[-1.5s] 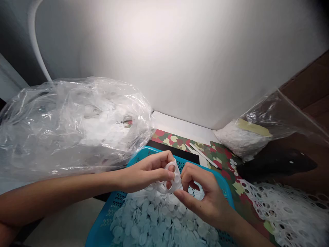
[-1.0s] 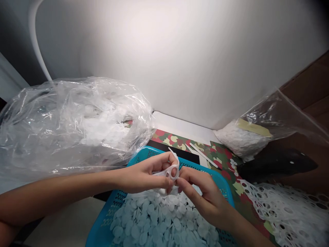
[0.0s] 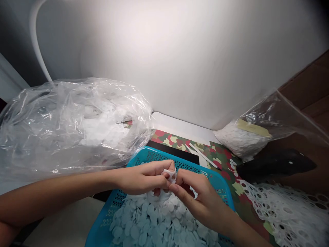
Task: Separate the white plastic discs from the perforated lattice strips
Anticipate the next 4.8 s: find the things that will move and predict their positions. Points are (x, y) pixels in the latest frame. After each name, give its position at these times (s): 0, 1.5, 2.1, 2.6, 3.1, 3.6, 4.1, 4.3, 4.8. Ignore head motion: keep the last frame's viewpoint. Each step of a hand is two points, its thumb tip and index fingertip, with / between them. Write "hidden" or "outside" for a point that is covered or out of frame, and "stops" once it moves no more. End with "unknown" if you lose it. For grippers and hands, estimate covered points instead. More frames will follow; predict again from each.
white perforated lattice strip: (169, 180) (165, 182) (166, 187) (166, 198) (155, 201) (166, 185) (165, 189) (162, 195) (154, 188)
left hand: (173, 188)/(166, 181) (167, 179)/(162, 174) (174, 183)/(166, 191) (171, 191)/(166, 203) (158, 198)/(147, 193) (172, 182)/(167, 185) (172, 181)/(165, 184) (165, 188)/(161, 189) (168, 182)/(160, 187)
right hand: (172, 187)/(183, 198) (182, 204)/(191, 212) (176, 191)/(183, 196) (178, 192)/(185, 208) (189, 210)/(203, 222) (187, 178)/(193, 179) (179, 182)/(184, 194) (181, 194)/(191, 207) (193, 228)/(208, 232)

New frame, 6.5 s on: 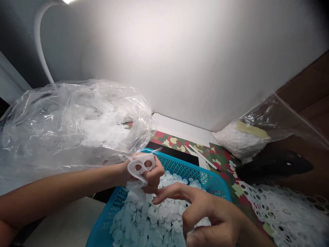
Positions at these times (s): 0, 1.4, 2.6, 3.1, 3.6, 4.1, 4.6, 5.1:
white perforated lattice strip: (140, 172) (180, 163) (185, 162) (194, 173) (198, 168) (202, 162) (198, 165) (189, 164)
left hand: (159, 170)/(143, 175) (158, 150)/(190, 157) (167, 154)/(165, 161) (176, 176)/(181, 172) (180, 179)/(179, 183) (179, 170)/(180, 183) (179, 168)/(182, 189) (179, 169)/(177, 180)
right hand: outside (169, 187)/(172, 169) (208, 161)/(204, 154) (209, 165)/(197, 155) (229, 151)/(202, 141) (232, 147)/(208, 141) (226, 146)/(208, 145) (203, 153)/(204, 147)

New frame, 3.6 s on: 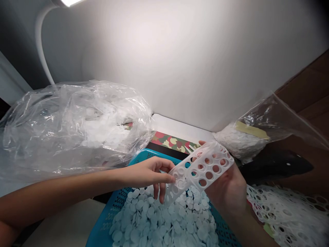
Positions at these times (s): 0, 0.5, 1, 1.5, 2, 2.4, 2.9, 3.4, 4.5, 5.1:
white perforated lattice strip: (198, 169) (201, 162) (198, 165) (189, 165) (178, 175) (174, 182) (174, 181) (177, 175) (183, 167) (184, 166)
left hand: (180, 180)/(178, 183) (179, 170)/(179, 183) (178, 169)/(182, 189) (179, 170)/(177, 180) (179, 171)/(178, 181) (177, 169)/(176, 181) (178, 168)/(176, 182) (177, 165)/(174, 174) (175, 163)/(172, 168) (174, 161)/(176, 165)
right hand: (229, 152)/(201, 142) (232, 148)/(208, 142) (225, 146)/(208, 145) (203, 154)/(203, 148) (195, 158)/(191, 157) (183, 168)/(177, 169) (181, 171)/(178, 168) (176, 180)/(175, 161) (187, 160)/(175, 153) (200, 157)/(190, 153)

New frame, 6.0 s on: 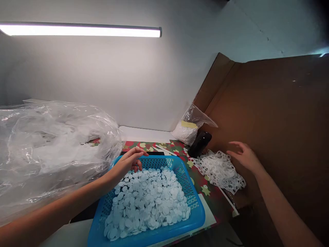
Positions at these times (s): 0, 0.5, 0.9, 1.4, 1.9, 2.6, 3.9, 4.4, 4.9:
blue plastic basket of discs: (149, 198) (149, 198) (149, 189) (154, 179) (155, 183) (150, 182) (154, 193) (156, 176) (154, 143)
white strip filled with discs: hidden hidden hidden hidden (79, 134) (77, 120) hidden hidden (205, 188)
left hand: (146, 153)/(145, 155) (151, 186)/(157, 184) (147, 211)/(157, 190) (150, 204)/(156, 192) (148, 208)/(162, 192) (150, 206)/(155, 190) (155, 234)/(168, 219) (150, 209)/(163, 188) (151, 164)/(159, 159)

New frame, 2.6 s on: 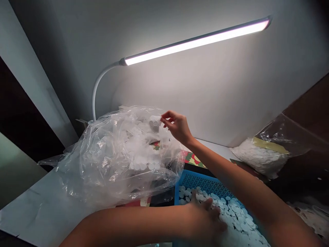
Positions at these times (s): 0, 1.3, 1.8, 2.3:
blue plastic basket of discs: (221, 213) (227, 230) (225, 205) (226, 162)
white strip filled with discs: (156, 125) hidden hidden outside
left hand: outside/(227, 227) outside outside/(239, 230) (225, 191)/(235, 187)

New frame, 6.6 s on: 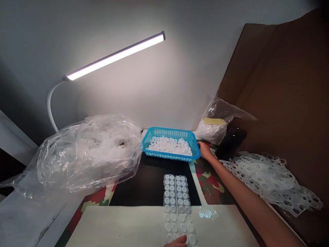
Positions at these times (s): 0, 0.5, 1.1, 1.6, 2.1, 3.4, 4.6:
white strip filled with discs: hidden hidden (175, 199) (176, 191) (175, 189) (175, 193) (174, 193)
thin white stick: (198, 145) (202, 152) (195, 161) (193, 174) (190, 176) (198, 183) (190, 192)
right hand: (191, 146)/(192, 144) (202, 155)/(201, 154) (191, 169)/(191, 172) (178, 177)/(172, 179) (174, 180)/(167, 178) (180, 187)/(171, 185) (174, 183)/(167, 184)

